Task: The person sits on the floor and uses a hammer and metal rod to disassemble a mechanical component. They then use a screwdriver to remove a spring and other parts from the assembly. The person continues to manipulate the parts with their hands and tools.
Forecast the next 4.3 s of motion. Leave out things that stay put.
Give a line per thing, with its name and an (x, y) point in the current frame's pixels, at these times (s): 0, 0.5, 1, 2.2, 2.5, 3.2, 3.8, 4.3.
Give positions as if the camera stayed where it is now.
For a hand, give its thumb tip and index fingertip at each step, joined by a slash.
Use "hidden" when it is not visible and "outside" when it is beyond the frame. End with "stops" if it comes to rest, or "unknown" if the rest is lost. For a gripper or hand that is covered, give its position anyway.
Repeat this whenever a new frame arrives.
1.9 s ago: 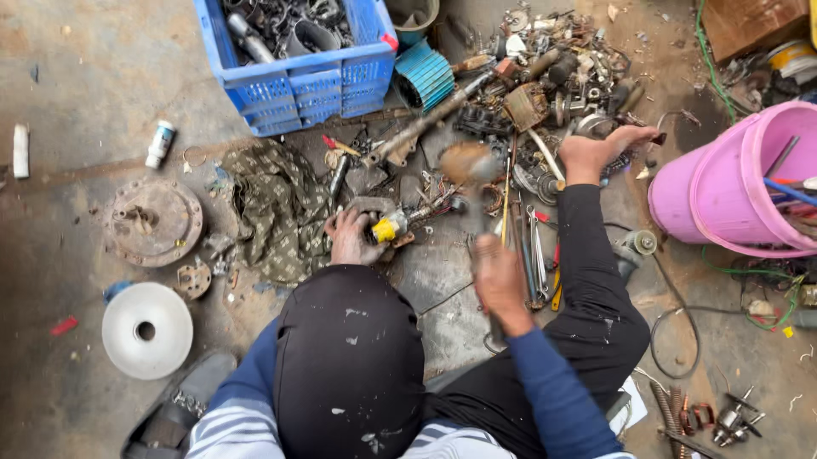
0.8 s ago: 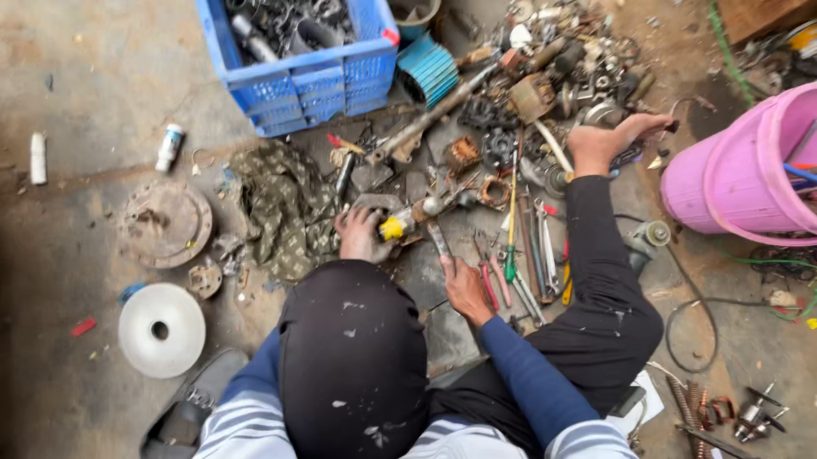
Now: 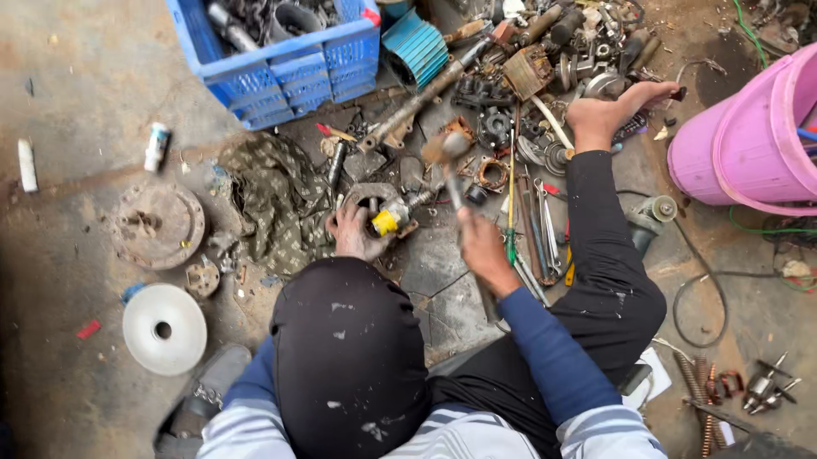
rusty hammer: (456, 194) (442, 253) (454, 235) (460, 228) (457, 229) (425, 239) (465, 256) (489, 266)
metal housing with yellow cap: (391, 221) (395, 230) (390, 216) (389, 220) (384, 216) (385, 223) (379, 214) (390, 192)
left hand: (395, 239)/(370, 217) (392, 228)/(373, 203) (390, 235)/(374, 209) (383, 237)/(380, 205) (389, 228)/(378, 206) (386, 240)/(380, 209) (385, 225)/(373, 210) (377, 205)/(392, 171)
right hand: (464, 208)/(462, 234) (441, 245)/(448, 246) (446, 246)/(445, 255) (461, 251)/(454, 277) (460, 253)/(457, 270) (425, 254)/(435, 274) (443, 266)/(450, 277) (420, 222)/(442, 187)

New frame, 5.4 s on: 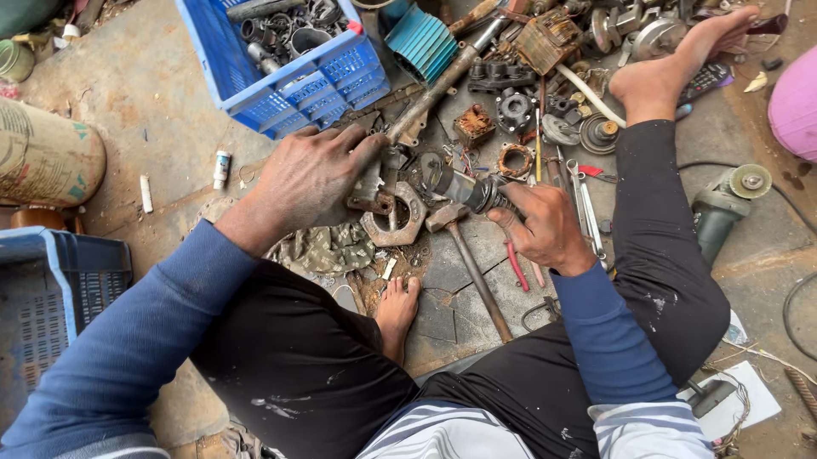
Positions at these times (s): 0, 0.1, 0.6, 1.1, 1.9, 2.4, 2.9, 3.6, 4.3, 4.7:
metal housing with yellow cap: (374, 181) (379, 181) (377, 173) (388, 173) (406, 177) (404, 153) (384, 159) (399, 166) (535, 226) hidden
shaft assembly with spring: (470, 191) (471, 190) (488, 190) (497, 190) (507, 182) (496, 179) (503, 179) (491, 193) (460, 230) (460, 230)
left hand: (371, 220)/(377, 138) (376, 218)/(383, 141) (387, 222)/(389, 136) (396, 225)/(399, 135) (412, 230)/(423, 138) (415, 190)/(408, 116) (365, 127)/(395, 131) (396, 157)/(414, 164) (429, 164)/(409, 214) (498, 304)/(493, 272)
right hand: (488, 213)/(500, 198) (487, 212)/(499, 195) (493, 212)/(501, 192) (500, 211)/(496, 197) (509, 206)/(490, 197) (495, 196)/(491, 195) (495, 219)/(521, 200) (445, 214)/(462, 168) (490, 245)/(544, 178) outside

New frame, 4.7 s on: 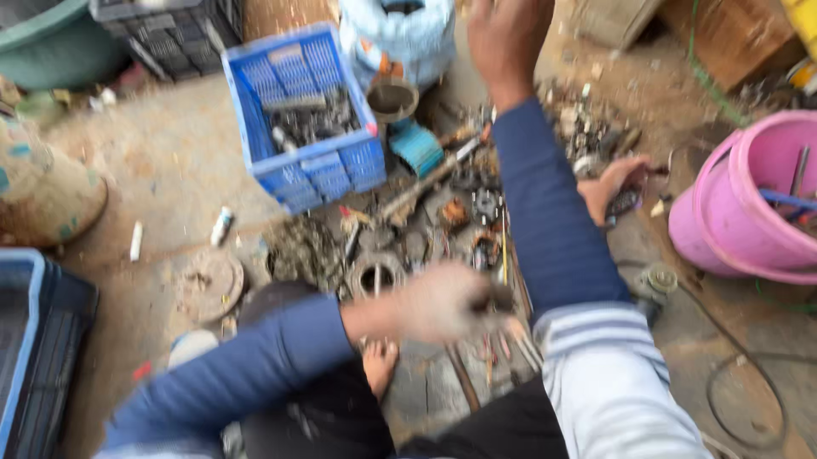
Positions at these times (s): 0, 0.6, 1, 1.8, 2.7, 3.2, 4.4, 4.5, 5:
shaft assembly with spring: (483, 278) (483, 278) (482, 274) (477, 249) (458, 236) (460, 255) (462, 245) (463, 242) (497, 230)
left hand: (518, 331)/(507, 315) outside (468, 224)/(465, 212) (448, 258)/(447, 192) (431, 260)/(445, 212) (425, 247)/(423, 238) (436, 225)/(426, 222) (437, 224)/(428, 221) (488, 287)/(496, 230)
right hand: outside (576, 90)/(604, 77) (476, 282)/(500, 281) (475, 274)/(467, 260) (466, 277)/(466, 262) (458, 285)/(462, 268) (453, 279)/(456, 258) (453, 278)/(457, 256) (482, 270)/(476, 259)

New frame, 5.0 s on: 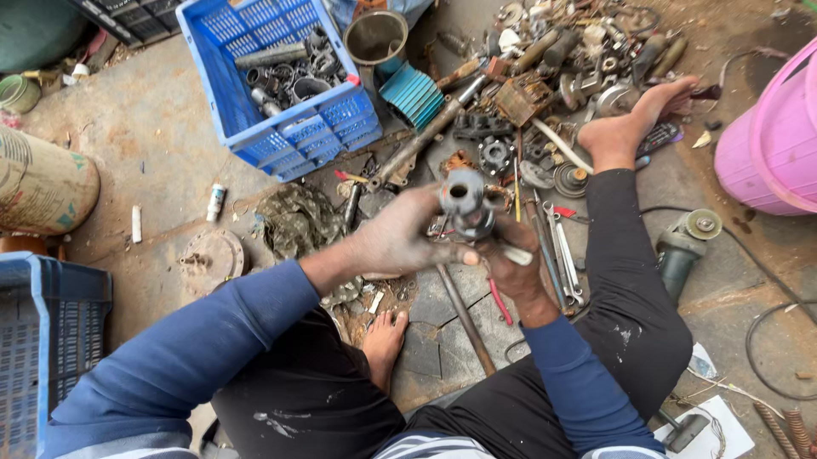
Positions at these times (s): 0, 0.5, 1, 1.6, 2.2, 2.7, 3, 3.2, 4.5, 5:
shaft assembly with spring: (472, 214) (485, 225) (466, 199) (457, 259) (436, 261) (436, 265) (413, 225) (396, 222) (390, 229) (391, 228)
left hand: (475, 269)/(485, 197) (492, 275)/(491, 221) (456, 232)/(430, 211) (432, 255)/(423, 241) (420, 255)/(406, 241) (422, 265)/(409, 246) (403, 248)/(382, 231) (394, 236)/(382, 221) (375, 249)/(373, 230) (372, 253)/(369, 233)
right hand: (475, 238)/(470, 224) (477, 263)/(454, 227) (511, 242)/(486, 197) (451, 298)/(448, 256) (427, 295)/(425, 276) (428, 301)/(431, 291) (448, 233)/(453, 209) (465, 222)/(473, 211) (463, 240)/(475, 228) (454, 299)/(470, 300)

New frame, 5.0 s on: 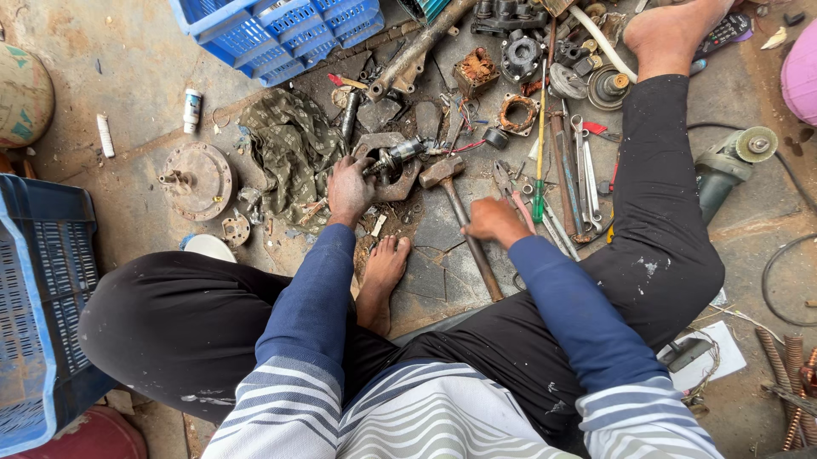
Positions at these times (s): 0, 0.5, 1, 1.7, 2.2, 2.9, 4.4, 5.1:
metal chisel rod: (572, 168) (572, 168) (572, 168) (572, 168) (584, 177) (580, 176) (374, 117) (378, 137)
left hand: (373, 182)/(370, 158) (376, 185)/(370, 163) (357, 181)/(347, 156) (310, 169)/(305, 154) (316, 171)/(315, 158) (304, 171)/(303, 162) (398, 131)/(397, 120) (391, 146)/(398, 143)
right hand: (462, 233)/(480, 234) (460, 238)/(475, 232) (465, 226)/(481, 222) (553, 167)/(548, 166) (580, 172)/(572, 167) (603, 153)/(598, 143) (502, 141)/(500, 134) (501, 143)/(501, 136)

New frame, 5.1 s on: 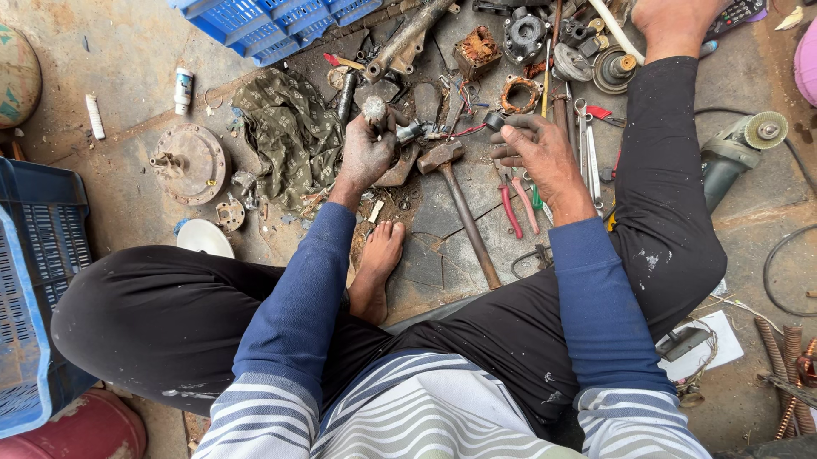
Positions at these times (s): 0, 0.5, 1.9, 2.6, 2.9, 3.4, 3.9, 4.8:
rusty hammer: (461, 204) (461, 204) (463, 115) (419, 143) (459, 78) (485, 124) (471, 145) (482, 182)
metal chisel rod: (377, 120) (388, 120) (393, 122) (396, 124) (397, 126) (411, 130) (404, 128) (322, 101)
left hand: (390, 131)/(396, 128) (399, 134)/(402, 126) (407, 117)/(400, 128) (412, 127)/(408, 131) (413, 129)/(403, 138) (422, 133)/(413, 143) (423, 134)/(416, 137) (363, 100)/(342, 114)
right hand: (505, 129)/(505, 121) (471, 199)/(494, 193) (463, 168)/(479, 106) (447, 184)/(425, 120) (469, 166)/(484, 83) (490, 194)/(505, 132) (473, 208)/(490, 161) (475, 198)/(486, 159)

